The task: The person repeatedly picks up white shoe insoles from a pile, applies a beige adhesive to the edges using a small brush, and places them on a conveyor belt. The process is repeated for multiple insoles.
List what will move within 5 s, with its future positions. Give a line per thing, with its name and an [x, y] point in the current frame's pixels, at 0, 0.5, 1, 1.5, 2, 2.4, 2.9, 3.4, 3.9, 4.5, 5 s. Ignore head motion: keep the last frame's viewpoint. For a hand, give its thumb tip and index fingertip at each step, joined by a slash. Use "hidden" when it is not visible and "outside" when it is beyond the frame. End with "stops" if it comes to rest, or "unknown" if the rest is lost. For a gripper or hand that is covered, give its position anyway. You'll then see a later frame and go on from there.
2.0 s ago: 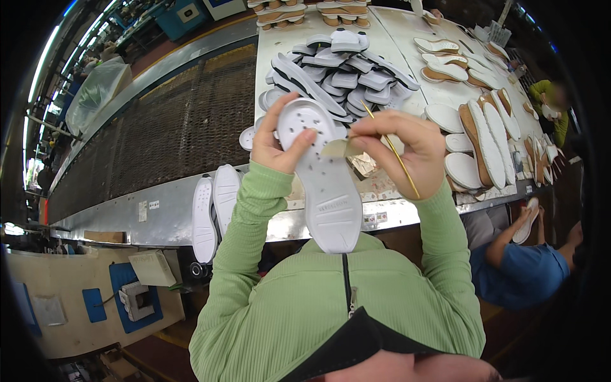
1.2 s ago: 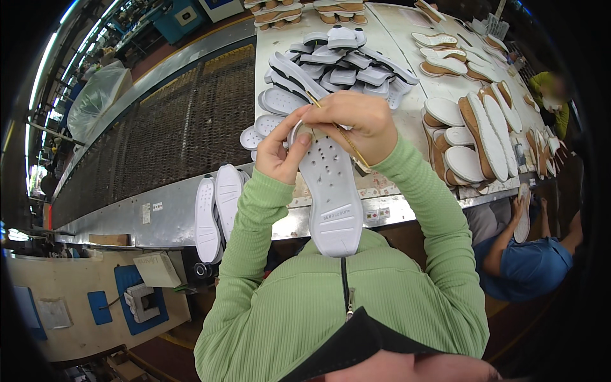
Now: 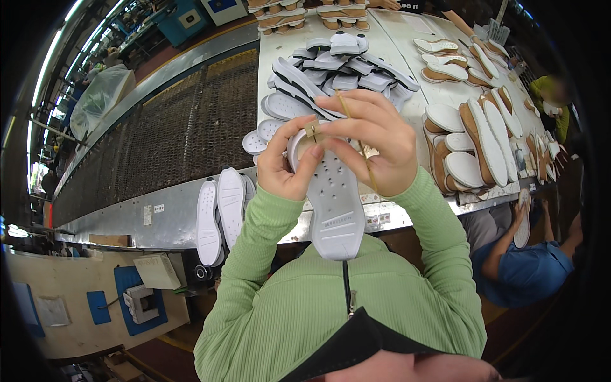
white shoe sole: [332, 191] [332, 202] [341, 206] [339, 210] [330, 198] [309, 145] [292, 137] stops
white shoe sole: [230, 201] [230, 201] [230, 201] [230, 201] [230, 201] [230, 201] [230, 201] [232, 201] [205, 196] [323, 181] [311, 188]
small beige template piece: [309, 139] [323, 160] [340, 176] [340, 180] [333, 183] [355, 205] [363, 197] [349, 188] [347, 182] [349, 150] [306, 133]
thin gold brush tool: [356, 138] [374, 137] [399, 117] [361, 121] [380, 209] [413, 206] [420, 199] [402, 186] [402, 180] [400, 149] [341, 136]
left hand: [319, 147]/[310, 118] [327, 175]/[316, 144] [337, 190]/[330, 159] [340, 191]/[333, 162] [332, 176]/[307, 136] [278, 104]/[268, 93] [254, 127]/[241, 115] [252, 222]/[217, 201] [206, 207]/[171, 200] [299, 137]/[304, 106] [300, 140]/[297, 116]
right hand: [333, 141]/[329, 123] [347, 149]/[332, 127] [354, 157]/[351, 145] [343, 166]/[345, 155] [346, 202]/[336, 194] [375, 206]/[373, 193] [383, 197]/[387, 185] [367, 187]/[366, 173] [367, 180]/[366, 165] [366, 142]/[363, 120] [313, 124]/[310, 111]

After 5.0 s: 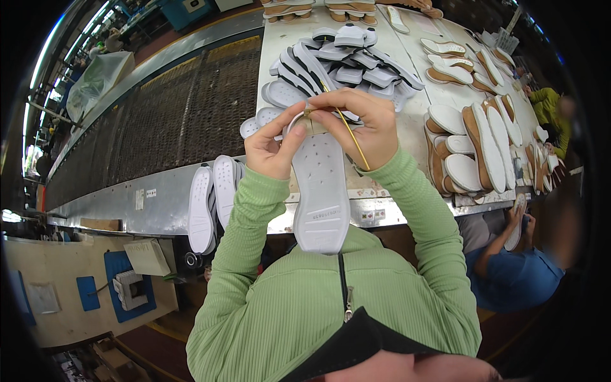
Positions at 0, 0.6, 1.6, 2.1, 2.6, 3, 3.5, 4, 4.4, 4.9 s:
white shoe sole: [320, 181] [322, 180] [316, 190] [324, 188] [327, 200] [322, 199] [305, 180] [333, 70] stops
small beige template piece: [309, 122] [305, 122] [291, 125] [312, 140] [325, 162] [318, 160] [334, 162] [369, 157] [379, 152] [344, 150]
thin gold brush tool: [347, 128] [342, 128] [332, 127] [387, 130] [373, 90] [363, 111] [383, 184] [427, 180] [427, 172] [394, 164]
left hand: [302, 129]/[300, 105] [303, 131]/[297, 104] [289, 136]/[279, 108] [302, 152]/[297, 122] [314, 175]/[314, 145] [312, 173]/[310, 144] [287, 133]/[275, 119] [296, 35]/[275, 29] [284, 160]/[268, 141] [247, 209]/[223, 198]
right hand: [318, 114]/[316, 100] [314, 116]/[310, 104] [306, 126]/[300, 103] [334, 121]/[322, 102] [328, 146]/[330, 137] [325, 146]/[323, 134] [344, 172]/[341, 153] [388, 166]/[390, 147] [390, 161]/[394, 141] [358, 158]/[355, 139]

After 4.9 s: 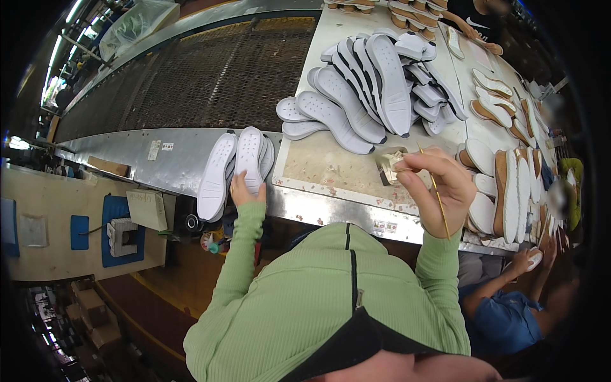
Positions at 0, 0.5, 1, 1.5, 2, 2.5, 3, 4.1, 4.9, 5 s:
white shoe sole: [248, 162] [260, 169] [366, 176] [419, 228] [398, 216] [379, 204] [374, 198] [383, 219] [371, 208] [359, 198]
small beige template piece: [391, 163] [426, 170] [407, 155] [363, 130] [359, 127] [350, 116] [348, 118] [375, 179] [371, 160] [365, 165]
thin gold brush tool: [435, 192] [461, 201] [462, 196] [408, 150] [395, 150] [386, 139] [386, 148] [461, 129] [416, 191] [418, 211]
left hand: [263, 186]/[241, 169] [268, 141]/[254, 116] [334, 106]/[337, 84] [339, 108]/[361, 105] [348, 130]/[355, 104] [340, 127]/[342, 99] [340, 130]/[341, 99] [355, 186]/[368, 158] [356, 174]/[356, 136] [343, 156]/[334, 122]
right hand: [402, 175]/[406, 156] [432, 178]/[442, 163] [431, 162]/[438, 142] [378, 123]/[377, 107] [367, 121]/[363, 107] [360, 126]/[366, 99] [361, 130]/[363, 105] [395, 170]/[399, 164] [382, 164]/[386, 142] [384, 177]/[388, 157]

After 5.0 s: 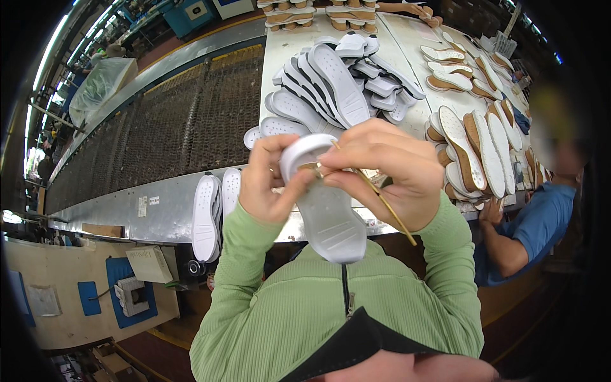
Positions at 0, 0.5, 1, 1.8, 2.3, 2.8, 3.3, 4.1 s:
white shoe sole: [327, 201] [311, 184] [311, 184] [311, 184] [311, 184] hidden hidden hidden
white shoe sole: [231, 198] [231, 198] [246, 202] [313, 180] [349, 190] [328, 195] [329, 193] [336, 194]
small beige template piece: [314, 169] [362, 156] [347, 175] [381, 159] [349, 150] [311, 137] stops
thin gold brush tool: [376, 194] [428, 184] [404, 186] [430, 192] [408, 164] [346, 152] [349, 152] [347, 160]
left hand: [305, 168]/[288, 140] [263, 167]/[250, 162] [243, 185]/[225, 175] [259, 147]/[251, 136] [335, 163]/[326, 114] [312, 154]/[303, 118] [303, 143]/[299, 119] [308, 146]/[300, 120]
right hand: [336, 174]/[330, 155] [384, 161]/[385, 137] [362, 169]/[360, 151] [392, 168]/[392, 149] [373, 143]/[370, 121] [318, 126]/[312, 113] [323, 138]/[322, 116] [322, 141]/[322, 117]

